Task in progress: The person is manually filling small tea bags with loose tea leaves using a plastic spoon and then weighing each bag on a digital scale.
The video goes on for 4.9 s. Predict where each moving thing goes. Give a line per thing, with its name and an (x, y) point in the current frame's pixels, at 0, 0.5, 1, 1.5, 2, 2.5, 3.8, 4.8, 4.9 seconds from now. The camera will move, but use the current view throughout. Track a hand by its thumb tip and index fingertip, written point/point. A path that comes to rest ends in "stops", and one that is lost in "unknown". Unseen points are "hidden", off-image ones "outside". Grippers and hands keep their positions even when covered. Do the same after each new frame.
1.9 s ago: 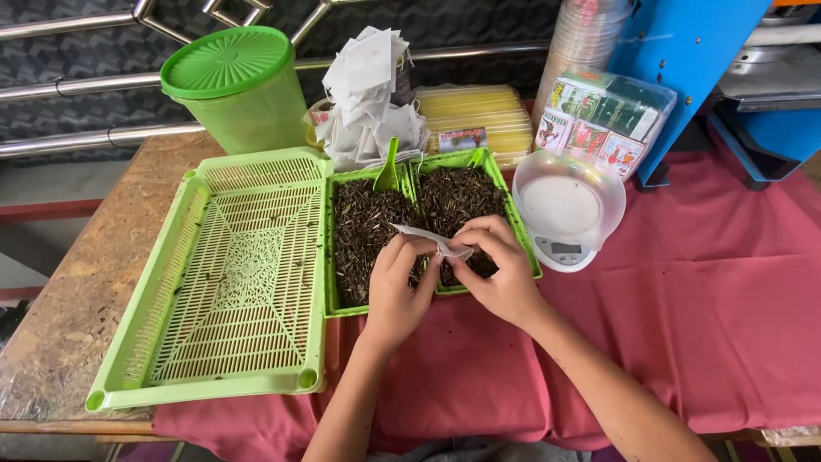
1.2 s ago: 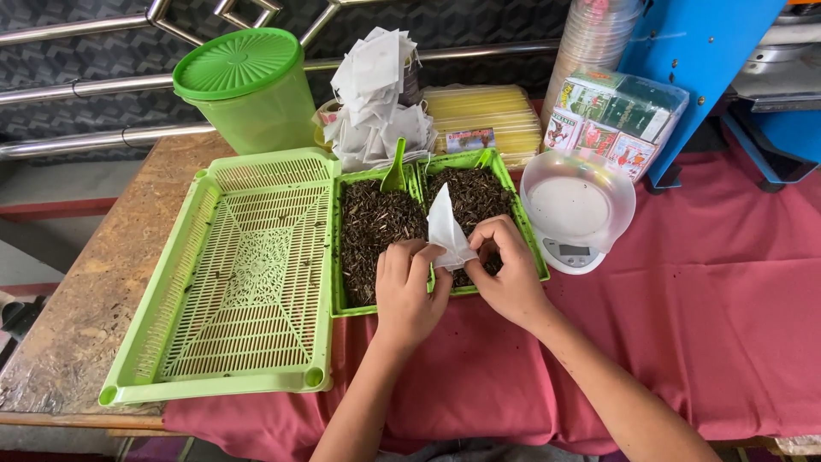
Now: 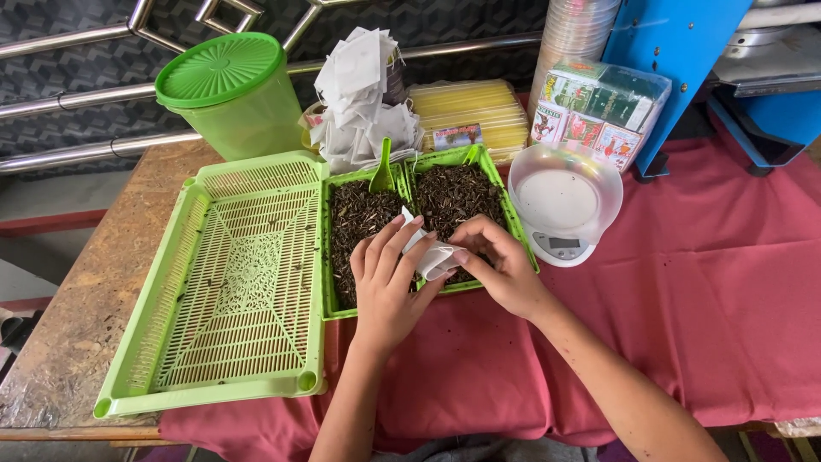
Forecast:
white tea bag: (430, 252) (418, 268) (419, 265) (394, 257) (348, 251) (343, 250) (324, 243) stops
green plastic spoon: (384, 169) (384, 169) (384, 169) (384, 169) (384, 169) (371, 175) (386, 209) (377, 189) (378, 191)
left hand: (450, 267)/(435, 234) (446, 273)/(420, 234) (436, 280)/(417, 238) (398, 248)/(393, 228) (318, 237)/(351, 212) (340, 237)/(322, 216) (333, 243)/(311, 222) stops
right hand: (456, 250)/(452, 242) (450, 251)/(440, 257) (453, 242)/(445, 248) (420, 216)/(411, 225) (387, 146)/(403, 124) (369, 175)/(364, 168) (398, 197)/(385, 194) (385, 192)/(372, 183) (388, 195)/(375, 185)

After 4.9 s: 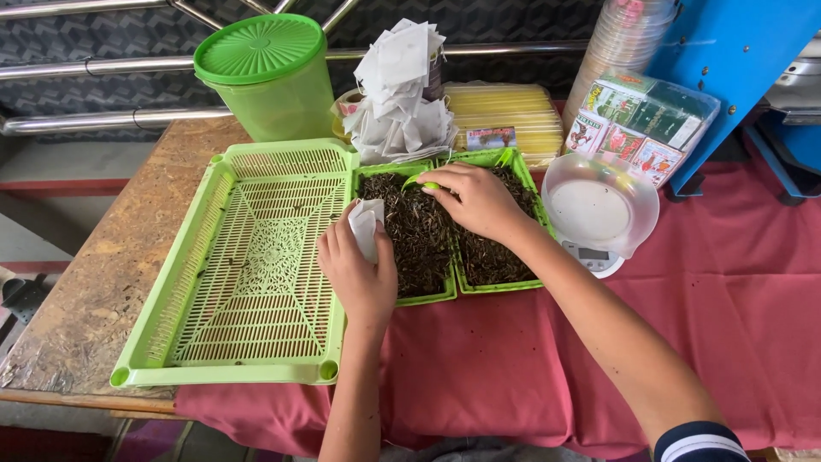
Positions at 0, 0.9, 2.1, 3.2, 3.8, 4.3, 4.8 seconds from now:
white tea bag: (366, 227) (413, 233) (438, 252) (441, 254) (438, 253) (434, 250) (450, 247)
green plastic spoon: (505, 158) (510, 155) (508, 168) (510, 202) (511, 205) (506, 212) (504, 218)
left hand: (377, 227)/(356, 205) (418, 241)/(413, 210) (442, 257)/(443, 221) (448, 268)/(442, 231) (446, 265)/(438, 231) (443, 261)/(431, 229) (453, 260)/(446, 224)
right hand: (430, 188)/(417, 177) (506, 155)/(511, 151) (517, 167)/(512, 158) (525, 192)/(520, 192) (541, 191)/(535, 188) (533, 192)/(527, 193) (525, 195)/(518, 196)

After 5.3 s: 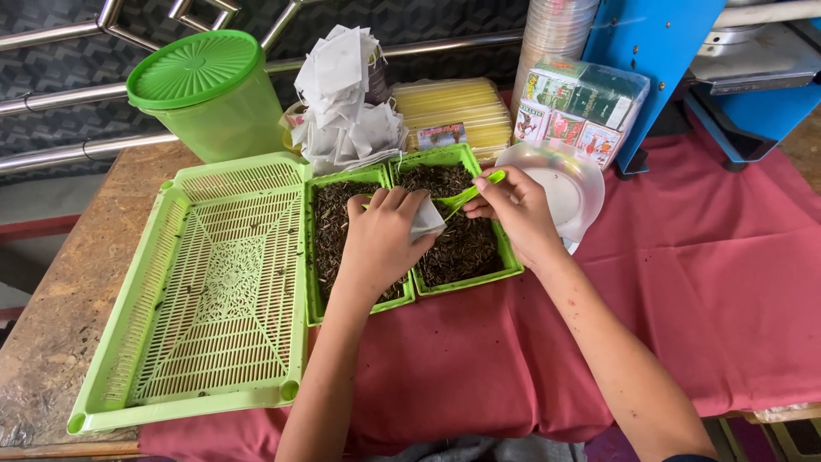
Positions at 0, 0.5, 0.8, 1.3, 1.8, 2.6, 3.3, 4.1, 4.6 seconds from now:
white tea bag: (426, 219) (414, 217) (410, 212) (401, 208) (395, 207) (395, 209) stops
green plastic spoon: (462, 196) (442, 199) (440, 192) (440, 186) (466, 172) (470, 184) (470, 198) (475, 211) (468, 208)
left hand: (431, 234)/(423, 194) (429, 228)/(413, 189) (431, 229)/(412, 183) (420, 215)/(401, 183) (413, 214)/(393, 184) (411, 218)/(394, 186) stops
right hand: (481, 182)/(476, 180) (461, 195)/(454, 188) (460, 198)/(455, 191) (465, 197)/(461, 187) (491, 177)/(487, 168) (483, 181)/(479, 179) (475, 189)/(473, 191) (500, 187)/(497, 223) (507, 178)/(499, 216)

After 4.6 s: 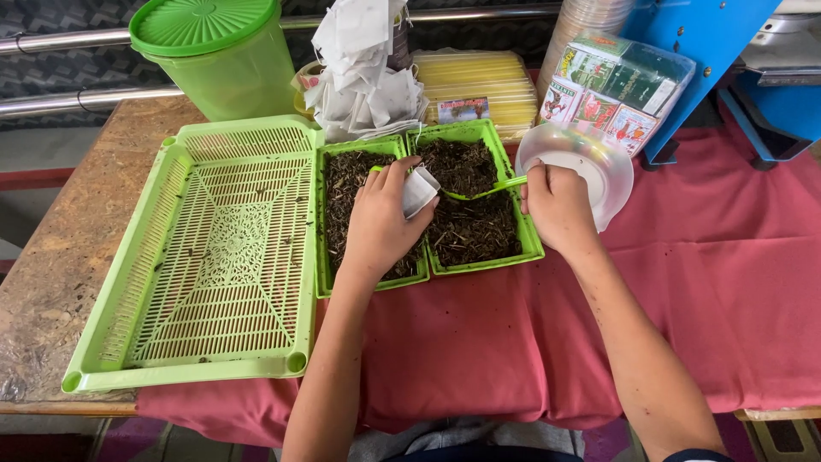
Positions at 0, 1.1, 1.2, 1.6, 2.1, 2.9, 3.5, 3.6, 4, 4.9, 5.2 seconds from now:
white tea bag: (418, 191) (426, 202) (428, 203) (429, 203) (430, 203) (422, 196) (418, 197) (417, 196) stops
green plastic spoon: (490, 191) (495, 187) (493, 189) (481, 191) (462, 190) (458, 175) (448, 180) (454, 173) (448, 184) (449, 182) (460, 164)
left hand: (434, 202)/(416, 159) (435, 218)/(427, 166) (432, 221)/(427, 168) (436, 222)/(433, 168) (443, 215)/(435, 161) (439, 208)/(426, 154) (436, 203)/(426, 152) (435, 201)/(424, 153) (436, 202)/(424, 153) (432, 197)/(418, 151) (432, 197)/(417, 151)
right hand: (536, 162)/(523, 202) (545, 156)/(537, 196) (536, 155)/(532, 198) (512, 163)/(506, 203) (479, 178)/(473, 203) (498, 168)/(483, 177) (486, 176)/(470, 183) (497, 172)/(481, 179) (482, 183)/(466, 186) (485, 188)/(469, 181) (507, 181)/(491, 169)

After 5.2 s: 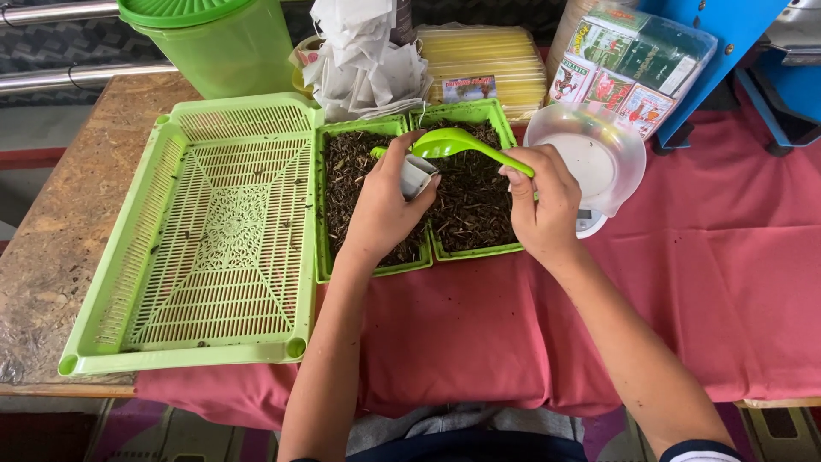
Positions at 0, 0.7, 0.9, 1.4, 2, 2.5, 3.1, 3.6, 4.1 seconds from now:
white tea bag: (416, 176) (393, 185) (398, 188) (417, 196) (458, 159) (478, 158) (456, 149) (448, 160) (442, 172)
green plastic spoon: (471, 145) (482, 169) (505, 154) stops
left hand: (436, 181)/(421, 132) (404, 149)/(393, 123) (393, 140)/(403, 119) (385, 144)/(428, 107) (448, 170)/(453, 155) (466, 193)/(460, 181) (445, 167)/(440, 159) (446, 162)/(443, 152) (422, 156)/(418, 165)
right hand: (517, 165)/(500, 152) (456, 196)/(468, 171) (443, 213)/(448, 191) (444, 208)/(433, 198) (466, 178)/(463, 168) (491, 164)/(485, 150) (465, 183)/(467, 161) (473, 181)/(476, 158) (465, 190)/(466, 168)

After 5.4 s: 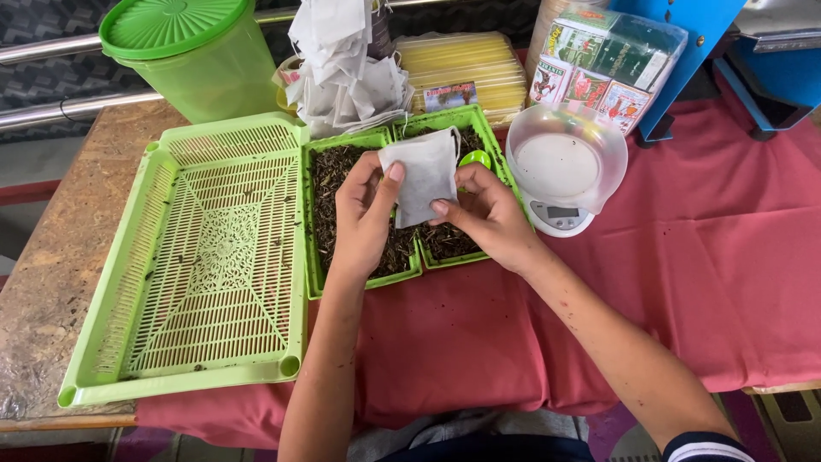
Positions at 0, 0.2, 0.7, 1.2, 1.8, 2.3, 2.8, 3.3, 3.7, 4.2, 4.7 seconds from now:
white tea bag: (422, 176) (437, 156) (457, 153) (465, 161) (474, 159) (466, 145) (431, 141) (432, 143) (430, 152) (441, 164) (435, 169)
left hand: (396, 166)/(408, 163) (411, 172)/(416, 158) (389, 157)/(392, 146) (376, 157)/(381, 145) (378, 158)/(381, 145) (403, 168)/(408, 157) (416, 171)/(414, 165) (419, 176)/(418, 168) (428, 186)/(424, 182) (417, 177)/(418, 164) (419, 180)/(419, 175)
right hand: (435, 205)/(443, 191) (455, 183)/(462, 168) (474, 167)/(485, 145) (478, 168)/(484, 148) (488, 165)/(494, 147) (485, 154)/(494, 141) (448, 188)/(444, 167) (453, 185)/(449, 175) (446, 190)/(443, 179) (450, 189)/(445, 178) (444, 192)/(441, 180)

